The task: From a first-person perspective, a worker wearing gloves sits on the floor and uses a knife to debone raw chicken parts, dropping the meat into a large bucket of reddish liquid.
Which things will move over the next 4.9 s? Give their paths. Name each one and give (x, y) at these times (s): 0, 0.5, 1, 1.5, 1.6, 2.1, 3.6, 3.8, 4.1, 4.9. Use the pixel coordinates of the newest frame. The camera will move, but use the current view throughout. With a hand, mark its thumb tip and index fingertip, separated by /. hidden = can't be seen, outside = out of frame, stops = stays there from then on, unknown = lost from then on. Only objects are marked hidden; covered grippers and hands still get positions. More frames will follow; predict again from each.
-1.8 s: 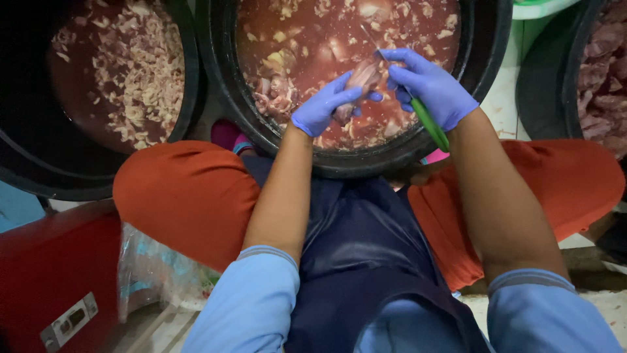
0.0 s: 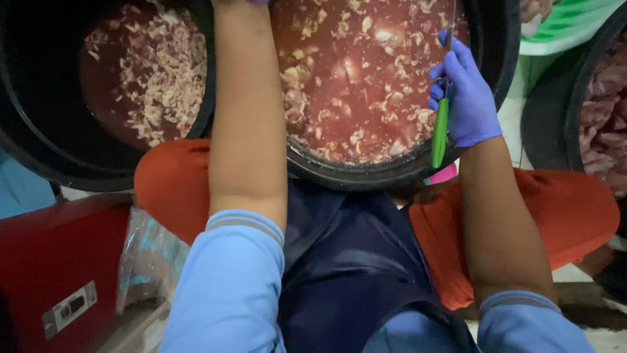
green-handled knife: (445, 90) (438, 89) (440, 91) (396, 119) (396, 121) (393, 124) (379, 141) (373, 137) stops
raw chicken piece with pale skin: hidden hidden hidden (366, 94) (369, 94) (367, 98) (354, 92) (354, 95) (349, 99) (330, 106)
left hand: outside (356, 136)/(360, 116) (348, 124)/(343, 116) (363, 81)/(366, 80) (366, 80)/(370, 88) (357, 94)/(356, 106) (349, 112)/(355, 84) (349, 115)/(356, 84) (340, 116)/(350, 90) (322, 117)/(327, 86)
right hand: (450, 55)/(443, 37) (455, 51)/(429, 48) (455, 55)/(431, 50) (385, 101)/(384, 79) (382, 104)/(376, 87) (390, 101)/(380, 118) (372, 119)/(382, 93) (366, 116)/(372, 93) (365, 106)/(366, 94) (367, 109)/(366, 118)

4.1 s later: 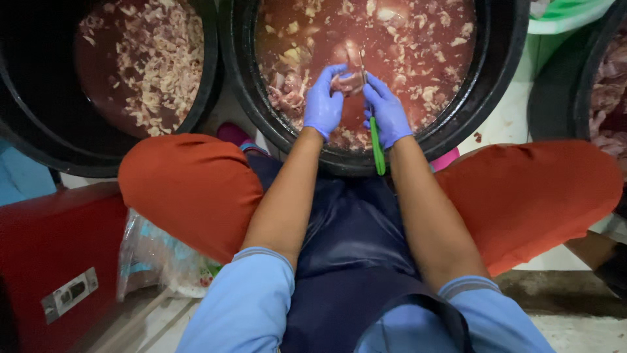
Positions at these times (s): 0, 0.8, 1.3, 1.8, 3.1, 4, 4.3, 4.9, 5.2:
green-handled knife: (371, 112) (372, 116) (359, 115) (352, 122) (351, 118) (362, 118) (356, 124) (357, 121) (370, 118)
raw chicken piece with pale skin: (348, 80) (328, 88) (333, 82) (335, 80) (327, 79) (326, 100) (329, 89) stops
left hand: (338, 99)/(349, 70) (320, 100)/(325, 67) (332, 101)/(334, 72) (335, 94)/(334, 73) (333, 85)/(330, 71) (334, 92)/(332, 78) (339, 98)/(340, 81) (341, 98)/(346, 83) (338, 96)/(343, 77)
right hand: (364, 86)/(365, 74) (366, 91)/(365, 101) (350, 96)/(349, 95) (340, 105)/(345, 90) (342, 99)/(341, 86) (353, 99)/(349, 99) (341, 112)/(342, 89) (347, 95)/(350, 79) (366, 93)/(361, 107)

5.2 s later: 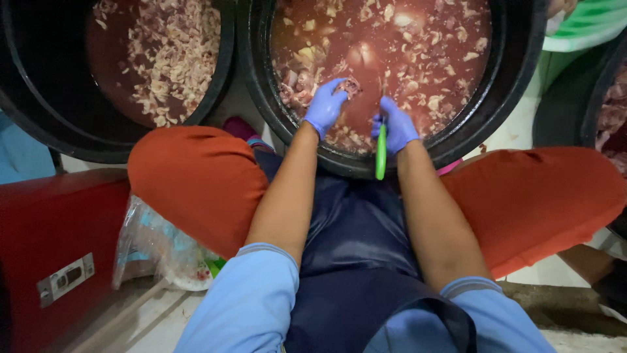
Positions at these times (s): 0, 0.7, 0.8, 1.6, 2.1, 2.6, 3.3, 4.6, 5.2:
green-handled knife: (383, 121) (382, 120) (380, 124) (365, 107) (374, 126) (380, 119) (399, 108) (364, 111) (494, 73)
left hand: (353, 96)/(359, 77) (350, 89)/(355, 72) (351, 86)/(356, 68) (342, 83)/(347, 83) (350, 97)/(348, 57) (349, 102)/(351, 60) (351, 100)/(364, 80) (322, 67)/(328, 70) (354, 138)/(362, 115)
right hand: (381, 95)/(375, 109) (379, 96)/(369, 105) (376, 97)/(364, 114) (350, 119)/(354, 86) (361, 112)/(358, 90) (375, 95)/(372, 80) (396, 81)/(392, 78) (355, 124)/(353, 100) (585, 32)/(601, 23)

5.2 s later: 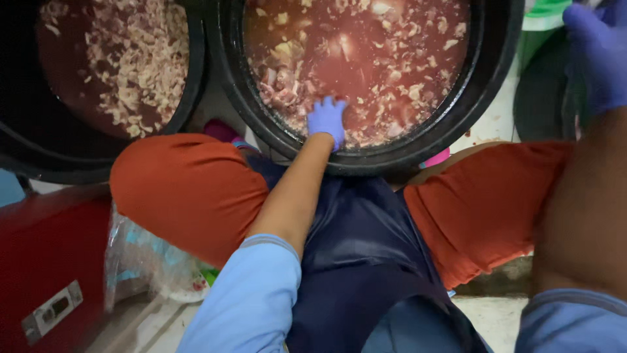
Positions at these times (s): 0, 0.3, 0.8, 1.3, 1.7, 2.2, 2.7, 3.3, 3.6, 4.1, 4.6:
green-handled knife: (476, 65) (559, 35) (475, 72) (410, 105) (410, 103) (403, 112) (400, 108) (403, 102) (387, 114) (382, 100) (386, 109)
dark reddish raw chicken piece: hidden hidden (351, 83) (369, 76) (369, 75) (371, 79) (361, 66) (361, 58) (363, 63) (366, 77) (361, 77)
left hand: (339, 134)/(345, 110) (340, 108)/(338, 93) (357, 94)/(358, 71) (364, 70)/(368, 67) (374, 86)/(369, 65) (366, 77)/(372, 68) (359, 72)/(363, 53) (365, 74)/(354, 45) (359, 64)/(362, 52) (359, 68)/(366, 58) (351, 72)/(354, 74)
right hand: (563, 19)/(579, 9) (541, 27)/(557, 10) (458, 60)/(450, 36) (390, 94)/(378, 77) (390, 86)/(379, 81) (383, 105)/(372, 74) (387, 111)/(371, 90) (391, 82)/(393, 52) (373, 94)/(381, 49) (372, 93)/(369, 70) (387, 84)/(383, 70)

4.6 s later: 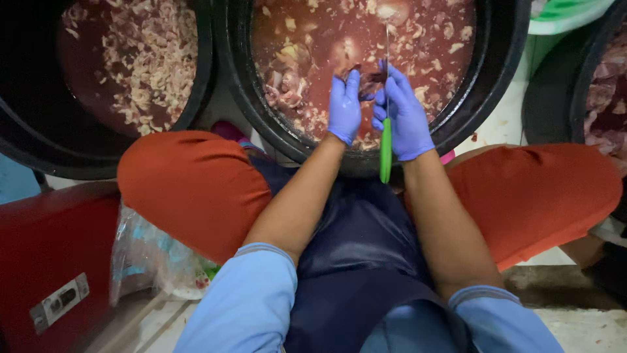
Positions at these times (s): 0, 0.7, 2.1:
green-handled knife: (387, 112) (372, 115) (381, 117)
left hand: (354, 75)/(357, 77) (358, 77)/(357, 63) (353, 89)/(350, 89)
right hand: (388, 86)/(385, 73) (364, 104)/(369, 84) (375, 91)/(379, 86)

